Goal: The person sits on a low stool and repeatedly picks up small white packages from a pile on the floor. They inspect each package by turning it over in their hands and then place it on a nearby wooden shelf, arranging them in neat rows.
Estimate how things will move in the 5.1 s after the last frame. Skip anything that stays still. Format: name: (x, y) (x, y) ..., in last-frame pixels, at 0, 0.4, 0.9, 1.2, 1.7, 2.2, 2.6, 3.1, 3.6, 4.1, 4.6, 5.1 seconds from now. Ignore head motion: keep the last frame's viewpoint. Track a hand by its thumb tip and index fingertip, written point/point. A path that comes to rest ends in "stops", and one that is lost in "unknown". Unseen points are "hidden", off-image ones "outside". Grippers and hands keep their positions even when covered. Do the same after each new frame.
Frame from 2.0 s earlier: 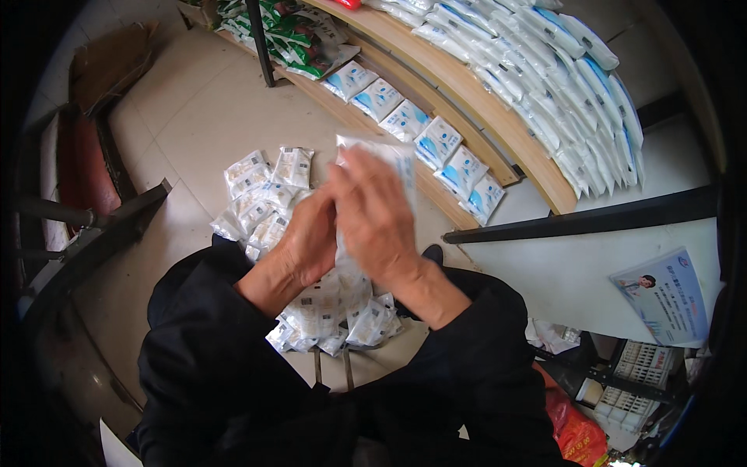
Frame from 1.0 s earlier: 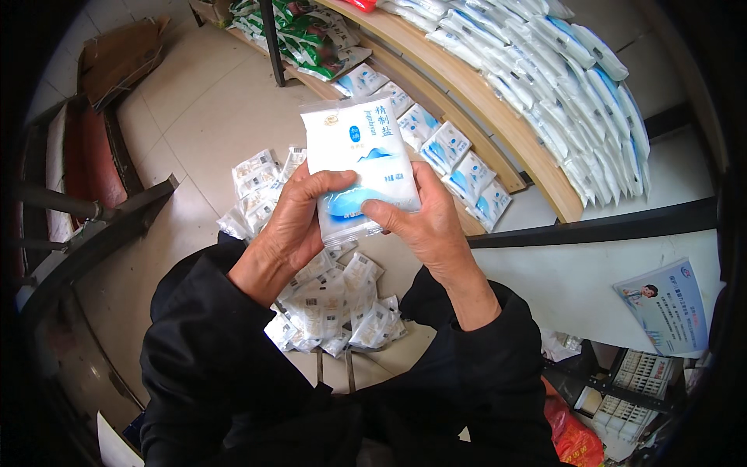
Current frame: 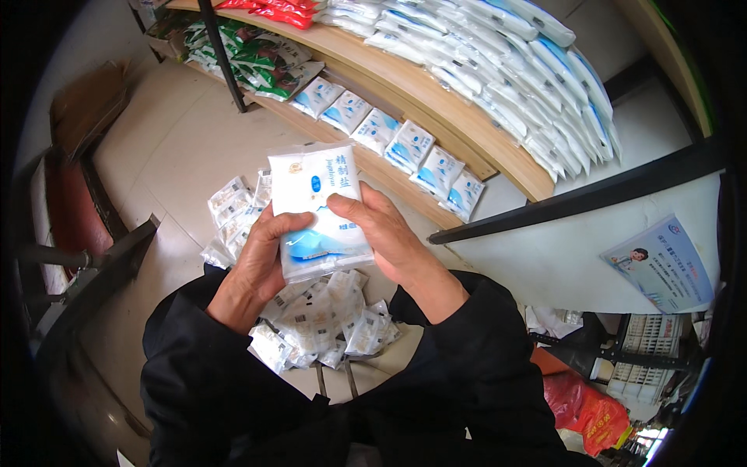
white and blue salt packet: (320, 211) (313, 213) (316, 210) (319, 205) (359, 176) (372, 125) stops
white and blue salt packet: (369, 333) (369, 333) (369, 333) (369, 333) (369, 333) (369, 333) (369, 333) (369, 333) (369, 333) (368, 335) (366, 329) (351, 252)
left hand: (309, 216)/(314, 189) (298, 206)/(319, 196) (305, 203)/(314, 191) (294, 206)/(301, 194) (253, 211)/(265, 194) (245, 223)/(259, 212) (250, 225)/(269, 215) (239, 203)/(257, 204) (256, 202)/(274, 195) (275, 201)/(294, 194) (268, 193)/(289, 191) (295, 217)/(303, 210)
right hand: (334, 194)/(322, 188) (334, 196)/(322, 189) (334, 200)/(326, 184) (338, 197)/(331, 181) (373, 175)/(377, 166) (379, 140)/(387, 132) (385, 145)/(398, 133) (380, 172)/(385, 166) (387, 309)/(393, 307) (375, 336)/(387, 333) (370, 328)/(375, 325) (360, 256)/(360, 248)

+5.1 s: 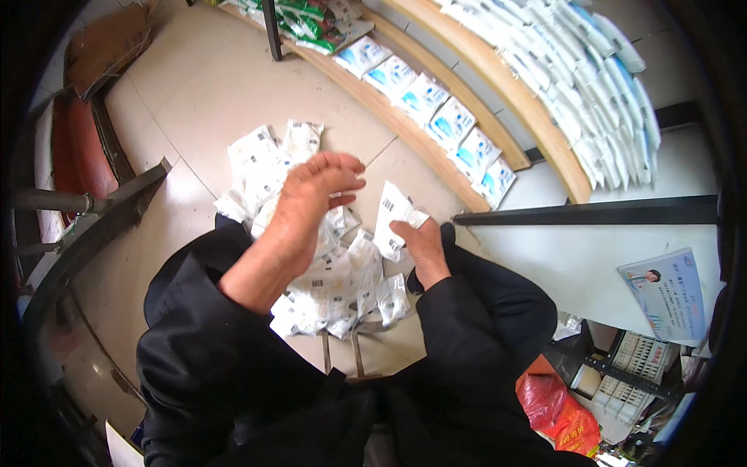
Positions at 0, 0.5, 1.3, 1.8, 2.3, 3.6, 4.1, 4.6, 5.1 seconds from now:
white and blue salt packet: (398, 221) (376, 158) (432, 189) (436, 198) (428, 201) (377, 159) (377, 166) (367, 189) (332, 161)
left hand: (351, 173)/(357, 167) (384, 178)/(396, 149) (415, 204)/(409, 172) (416, 212)/(415, 192) (404, 172)/(413, 182) (365, 134)/(374, 135) (354, 140)/(370, 144) (352, 168)/(359, 158) (299, 147)/(311, 137)
right hand: (394, 226)/(393, 217) (446, 140)/(434, 128) (442, 146)/(427, 153) (447, 148)/(433, 141) (452, 156)/(440, 148) (412, 183)/(396, 176) (410, 180)/(390, 170) (381, 175)/(365, 168) (351, 147)/(339, 127)

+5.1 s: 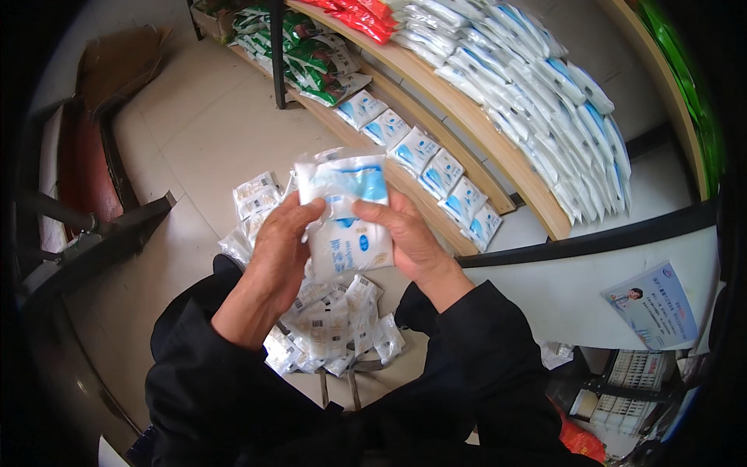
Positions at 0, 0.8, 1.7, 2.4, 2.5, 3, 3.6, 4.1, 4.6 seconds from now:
white and blue salt packet: (345, 215) (382, 167) (389, 127) stops
left hand: (317, 202)/(323, 192) (248, 165)/(256, 162) (249, 155)/(263, 156) (248, 153)/(254, 158) (244, 157)/(249, 160) (212, 186)/(226, 173) (238, 178)/(261, 161) (245, 165)/(265, 155) (249, 161)/(270, 154)
right hand: (360, 203)/(348, 184) (384, 159)/(388, 153) (391, 148)/(395, 136) (387, 144)/(387, 143) (375, 150)/(375, 149) (372, 273)/(374, 268) (339, 329)/(335, 312) (337, 332)/(338, 322) (341, 341)/(344, 337)

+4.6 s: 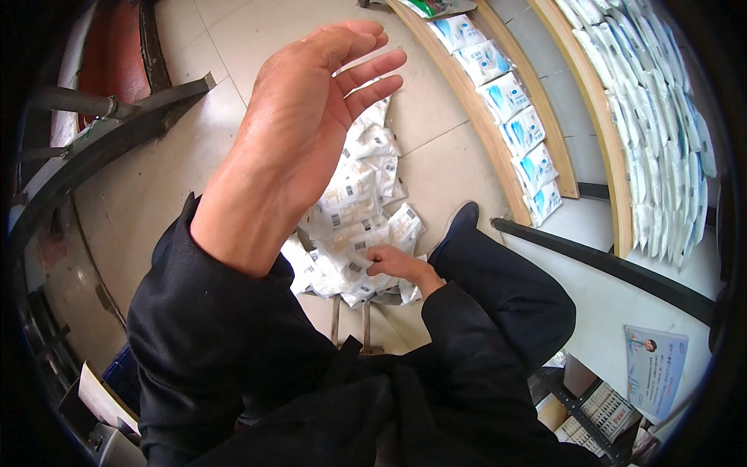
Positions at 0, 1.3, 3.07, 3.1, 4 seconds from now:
white and blue salt packet: (361, 244) (505, 173) (457, 130) (456, 130) (469, 148)
left hand: (355, 26)/(379, 31) (507, 129)/(484, 118) (415, 77)/(430, 91) (413, 77)/(430, 91) (447, 88)/(453, 95)
right hand: (368, 272)/(372, 268) (531, 133)/(521, 131) (481, 152)/(460, 122) (483, 151)/(459, 122) (491, 124)/(460, 107)

